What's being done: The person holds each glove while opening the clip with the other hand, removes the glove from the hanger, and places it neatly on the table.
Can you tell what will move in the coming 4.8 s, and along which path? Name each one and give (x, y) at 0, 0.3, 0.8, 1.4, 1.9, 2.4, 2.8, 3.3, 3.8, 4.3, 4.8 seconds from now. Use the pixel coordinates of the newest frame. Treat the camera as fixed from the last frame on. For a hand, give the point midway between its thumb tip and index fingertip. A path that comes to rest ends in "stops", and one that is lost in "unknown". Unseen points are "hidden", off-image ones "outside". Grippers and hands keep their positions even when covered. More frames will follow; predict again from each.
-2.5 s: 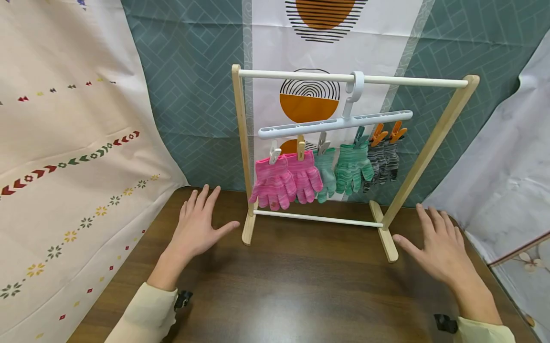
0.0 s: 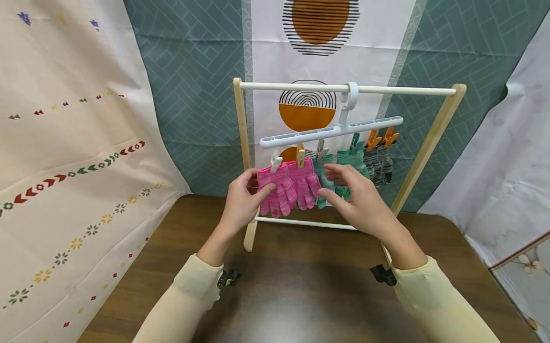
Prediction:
pink knit glove: (275, 190) (275, 189) (273, 194) (275, 195) (276, 197) (274, 198) (273, 200) (259, 202) (244, 200) (230, 197) (206, 200)
left hand: (270, 180) (270, 178) (269, 178) (269, 178) (270, 179) (270, 181) (268, 183) (254, 186) (237, 185) (222, 182) (199, 185)
right hand: (321, 180) (304, 174) (284, 163) (276, 155) (271, 154) stops

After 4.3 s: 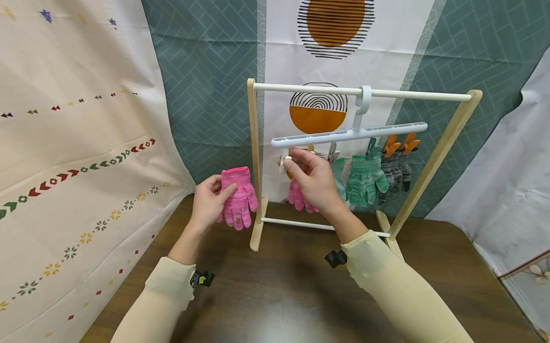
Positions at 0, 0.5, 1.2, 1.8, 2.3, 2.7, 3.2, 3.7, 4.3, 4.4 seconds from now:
pink knit glove: (239, 197) (214, 198) (202, 206) (203, 213) (205, 214) (205, 215) (205, 217) stops
left hand: (231, 182) (208, 184) (198, 195) (199, 203) (200, 205) (200, 203) (198, 198) (200, 189) (205, 180) (207, 179)
right hand: (282, 157) (282, 157) (283, 157) (283, 158) (283, 159) (284, 159) (285, 158) (292, 163) (304, 169) (306, 169)

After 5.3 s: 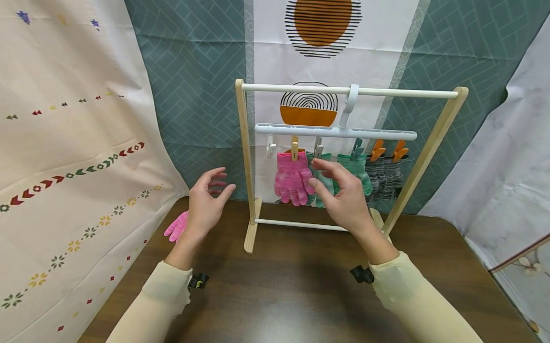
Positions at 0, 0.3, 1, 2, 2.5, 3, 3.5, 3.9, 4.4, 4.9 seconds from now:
pink knit glove: (293, 178) (293, 178) (293, 178) (290, 189) (290, 196) (294, 199) (294, 199) (293, 200) (293, 200) (289, 204)
left hand: (228, 178) (242, 178) (272, 172) (287, 177) (287, 181) (289, 185) (289, 186) (288, 186) (288, 187) (286, 191)
right hand: (310, 171) (312, 171) (318, 173) (305, 166) (297, 158) (298, 152) stops

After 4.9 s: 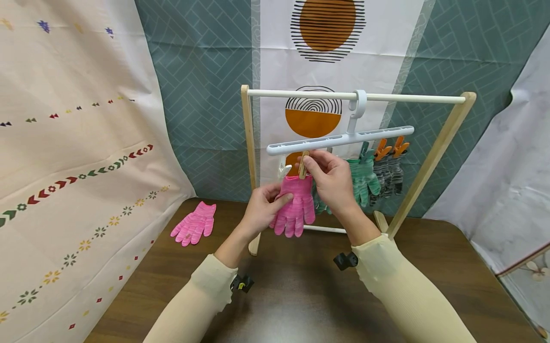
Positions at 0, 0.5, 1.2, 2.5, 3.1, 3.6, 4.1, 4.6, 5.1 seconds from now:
pink knit glove: (295, 205) (285, 209) (266, 209) (233, 205) (230, 213) (230, 217) (232, 221) (232, 223) (237, 226)
left hand: (291, 193) (282, 197) (264, 198) (226, 193) (226, 198) (228, 203) (232, 207) (230, 209) (227, 208)

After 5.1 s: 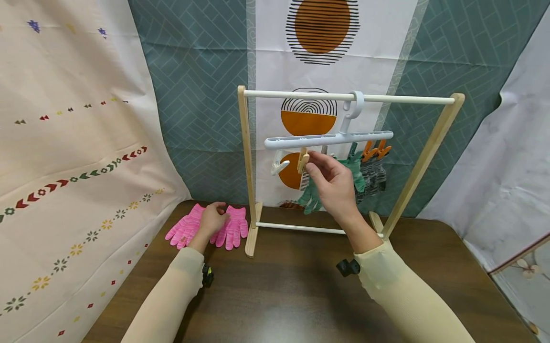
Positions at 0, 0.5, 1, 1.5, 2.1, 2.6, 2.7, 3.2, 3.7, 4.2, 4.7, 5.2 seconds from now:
light green knit glove: (309, 198) (309, 198) (309, 198) (309, 198) (309, 198) (309, 198) (309, 198) (309, 198) (320, 185) (318, 188) (315, 196) (314, 200)
left hand: (223, 210) (220, 208) (215, 198) (215, 191) (226, 187) (251, 186) (258, 185) (289, 182) (307, 178) (310, 182) (309, 186) (310, 187)
right hand: (305, 159) (309, 164) (317, 172) (324, 181) (338, 190) (351, 194) (352, 195) (357, 194) (354, 189) (346, 175) (334, 163) (325, 152)

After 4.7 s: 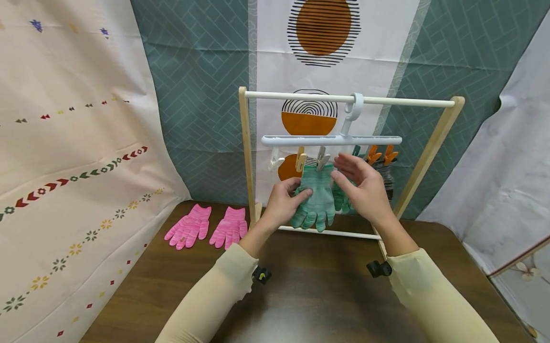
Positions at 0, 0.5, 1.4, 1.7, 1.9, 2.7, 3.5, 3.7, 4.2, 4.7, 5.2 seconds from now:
light green knit glove: (316, 197) (316, 200) (314, 200) (315, 199) (314, 199) (313, 200) (308, 204) (306, 206) (288, 213) (269, 220) (251, 224)
pale blue clip hanger: (341, 140) (341, 141) (342, 142) (343, 142) (343, 142) (349, 144) (354, 144) stops
left hand: (309, 187) (310, 188) (308, 188) (306, 187) (306, 187) (307, 189) (303, 194) (300, 196) (282, 203) (261, 209) (243, 213)
right hand: (334, 164) (325, 154) (316, 153) (314, 152) (314, 151) (317, 149) (321, 149) stops

